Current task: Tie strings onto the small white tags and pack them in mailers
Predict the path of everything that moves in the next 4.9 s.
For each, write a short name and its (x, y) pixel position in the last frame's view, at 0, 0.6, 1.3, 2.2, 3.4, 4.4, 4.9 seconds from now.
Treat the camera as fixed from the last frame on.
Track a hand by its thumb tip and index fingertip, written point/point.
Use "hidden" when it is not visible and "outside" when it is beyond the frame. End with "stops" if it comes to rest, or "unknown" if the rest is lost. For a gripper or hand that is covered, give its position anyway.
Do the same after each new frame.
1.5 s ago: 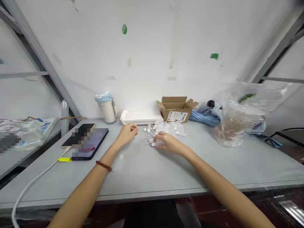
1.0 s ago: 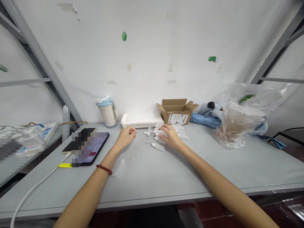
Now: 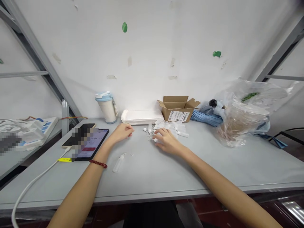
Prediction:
clear small squeeze bottle: (119, 163) (119, 163) (139, 145) (145, 137) (149, 134) (151, 133) (151, 132)
white needle-tip cap: (144, 129) (140, 129) (135, 128) (143, 129) (145, 128) (147, 130) (147, 130)
left hand: (135, 130)/(133, 133) (142, 133)/(147, 132) (139, 131)/(138, 129) (144, 130)/(144, 127) (145, 128)/(145, 125) (148, 129)/(148, 129) (149, 128)/(148, 133)
right hand: (156, 144)/(153, 139) (132, 172)/(129, 162) (142, 153)/(140, 152) (149, 145)/(145, 145) (150, 131)/(152, 134) (150, 130)/(152, 137) (153, 125)/(150, 136)

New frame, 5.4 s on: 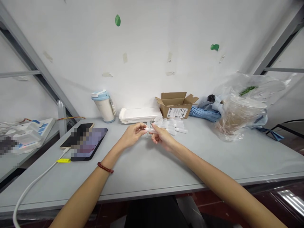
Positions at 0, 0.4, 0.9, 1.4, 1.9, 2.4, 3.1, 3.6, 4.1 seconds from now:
clear small squeeze bottle: (151, 130) (151, 130) (151, 130) (150, 128) (150, 130) (150, 130) (154, 131) (156, 123) (157, 123)
white needle-tip cap: (147, 130) (147, 130) (146, 128) (146, 127) (147, 130) (146, 130) (150, 131) (152, 123) (153, 124)
left hand: (150, 131)/(150, 130) (150, 128)/(148, 137) (146, 125)/(145, 132) (147, 125)/(146, 129) (149, 129)/(146, 135) (148, 125)/(147, 137) (149, 129)/(146, 137) (145, 129)/(145, 127) (148, 127)/(147, 132)
right hand: (152, 122)/(149, 134) (151, 122)/(153, 136) (148, 128)/(150, 129) (151, 127)/(150, 127) (152, 127)/(151, 132) (152, 128)/(148, 127) (152, 125)/(157, 132) (159, 120)/(158, 123) (160, 119)/(159, 124)

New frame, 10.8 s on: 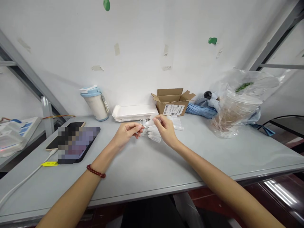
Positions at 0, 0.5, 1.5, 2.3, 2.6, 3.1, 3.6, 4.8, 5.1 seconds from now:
clear small squeeze bottle: (150, 123) (148, 125) (145, 123) (132, 127) (133, 129) (133, 129) (133, 129) hidden hidden
white needle-tip cap: (147, 124) (145, 126) (140, 124) (126, 128) (128, 130) (128, 130) (128, 130) hidden hidden
small squeeze bottle with white cap: (155, 138) (155, 138) (155, 138) (155, 138) (155, 138) (153, 137) (152, 136) (150, 126) (148, 127)
left hand: (143, 126)/(144, 130) (143, 127)/(143, 131) (139, 124)/(138, 129) (128, 126)/(125, 130) (124, 132)/(122, 137) (125, 133)/(126, 126) (129, 130)/(130, 124) (139, 124)/(136, 130) (139, 124)/(137, 129)
right hand: (154, 118)/(154, 123) (152, 121)/(150, 126) (150, 119)/(149, 122) (149, 126)/(149, 127) (150, 131)/(150, 131) (153, 140)/(152, 136) (154, 141)/(154, 138) (148, 126)/(147, 126) (147, 128)/(146, 127)

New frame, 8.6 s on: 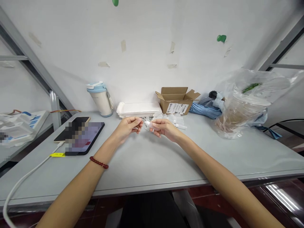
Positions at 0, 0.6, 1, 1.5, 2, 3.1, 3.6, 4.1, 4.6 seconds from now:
small squeeze bottle with white cap: (151, 125) (151, 125) (150, 126) (150, 125) (151, 125) (154, 128) (157, 132) stops
left hand: (144, 119)/(142, 124) (145, 120)/(142, 126) (145, 122)/(142, 128) (145, 120)/(142, 126) (140, 117)/(140, 123) (143, 131)/(144, 122) (136, 127)/(142, 123) (134, 126)/(137, 119) (144, 127)/(144, 126)
right hand: (152, 124)/(151, 127) (150, 124)/(150, 127) (149, 125)/(148, 127) (149, 124)/(148, 126) (150, 125)/(149, 130) (153, 122)/(149, 121) (149, 120)/(145, 123) (160, 120)/(157, 118) (156, 126)/(153, 124)

